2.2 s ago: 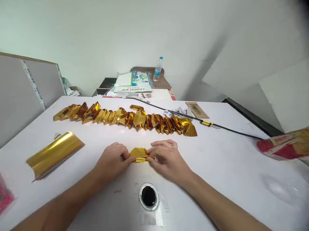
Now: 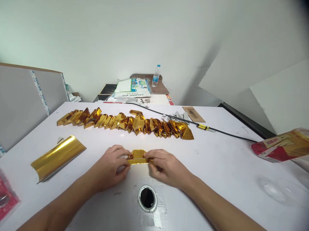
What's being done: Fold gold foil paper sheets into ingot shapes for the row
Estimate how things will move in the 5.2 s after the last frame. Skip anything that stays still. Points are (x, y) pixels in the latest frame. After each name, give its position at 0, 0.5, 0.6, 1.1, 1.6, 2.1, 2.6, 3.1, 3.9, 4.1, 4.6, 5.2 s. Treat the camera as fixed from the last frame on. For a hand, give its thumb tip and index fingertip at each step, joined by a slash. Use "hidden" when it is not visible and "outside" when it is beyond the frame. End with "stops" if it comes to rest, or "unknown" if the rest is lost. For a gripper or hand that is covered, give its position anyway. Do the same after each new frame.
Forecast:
folded gold foil ingot: (138, 157) (139, 157) (139, 157) (138, 157) (141, 152) stops
left hand: (128, 166)/(129, 170) (125, 168)/(128, 169) (126, 167)/(127, 168) (128, 168)/(131, 165) (134, 160)/(134, 163) (134, 173)/(140, 170) (134, 172)/(142, 173) (137, 171)/(141, 176) (135, 172)/(143, 172) (136, 169)/(143, 172) stops
right hand: (153, 164)/(150, 171) (154, 161)/(161, 170) (154, 160)/(161, 168) (140, 172)/(139, 167) (139, 169)/(137, 162) (143, 165)/(141, 165) (145, 165)/(146, 168) (145, 164)/(143, 165) (156, 170)/(139, 166) (156, 171)/(138, 166) (147, 165)/(145, 166) (148, 168)/(143, 170)

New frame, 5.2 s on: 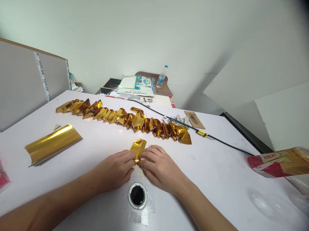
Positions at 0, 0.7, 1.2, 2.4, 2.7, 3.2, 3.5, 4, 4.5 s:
folded gold foil ingot: (138, 150) (137, 150) (133, 157) (134, 152) (134, 152) (134, 155) (134, 155) (133, 157) (137, 154)
left hand: (131, 166)/(136, 169) (129, 167)/(135, 169) (125, 164)/(121, 169) (134, 161)/(137, 163) (134, 161)/(132, 166) (130, 163)/(131, 165) (129, 163)/(131, 164) (129, 163)/(137, 155) (123, 155)/(131, 152)
right hand: (142, 165)/(137, 167) (143, 169)/(135, 165) (148, 162)/(141, 164) (139, 161)/(138, 164) (138, 161)/(137, 163) (139, 168)/(134, 168) (140, 168)/(136, 169) (138, 171)/(133, 169) (144, 165)/(144, 163)

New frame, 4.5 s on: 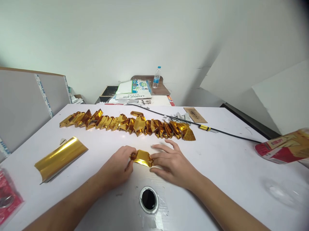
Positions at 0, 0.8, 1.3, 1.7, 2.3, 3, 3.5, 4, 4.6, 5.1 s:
left hand: (130, 161)/(137, 157) (122, 167)/(132, 172) (131, 166)/(131, 167) (133, 165)/(133, 169) (130, 162)/(133, 167) (131, 163)/(136, 163) (132, 163)/(137, 161) (132, 161)/(133, 163) (127, 164)/(129, 166) (128, 163)/(137, 166)
right hand: (151, 169)/(151, 166) (152, 165)/(150, 165) (152, 162)/(151, 163) (152, 166)/(150, 165) (152, 165)/(150, 166) (153, 164)/(150, 162) (152, 163)/(149, 163) (149, 162)/(148, 164) (149, 160)/(147, 161) (151, 163)/(146, 163)

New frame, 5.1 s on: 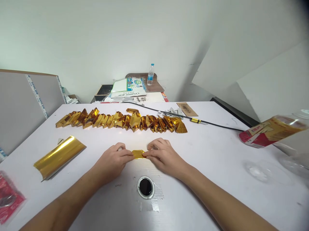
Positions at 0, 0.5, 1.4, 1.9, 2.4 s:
left hand: (125, 157)/(134, 159) (116, 163)/(130, 161) (129, 159)/(128, 160) (128, 150)/(127, 151) (125, 149)/(127, 150)

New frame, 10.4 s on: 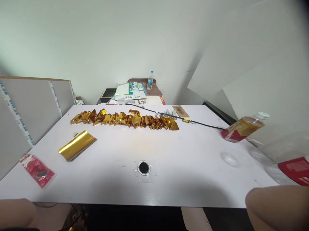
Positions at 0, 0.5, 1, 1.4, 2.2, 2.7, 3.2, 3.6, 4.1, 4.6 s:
gold foil sheet with white back: (77, 145) (80, 142) (85, 138) (107, 127) (138, 144) (137, 147) (137, 147) (137, 148) (137, 147) (140, 141)

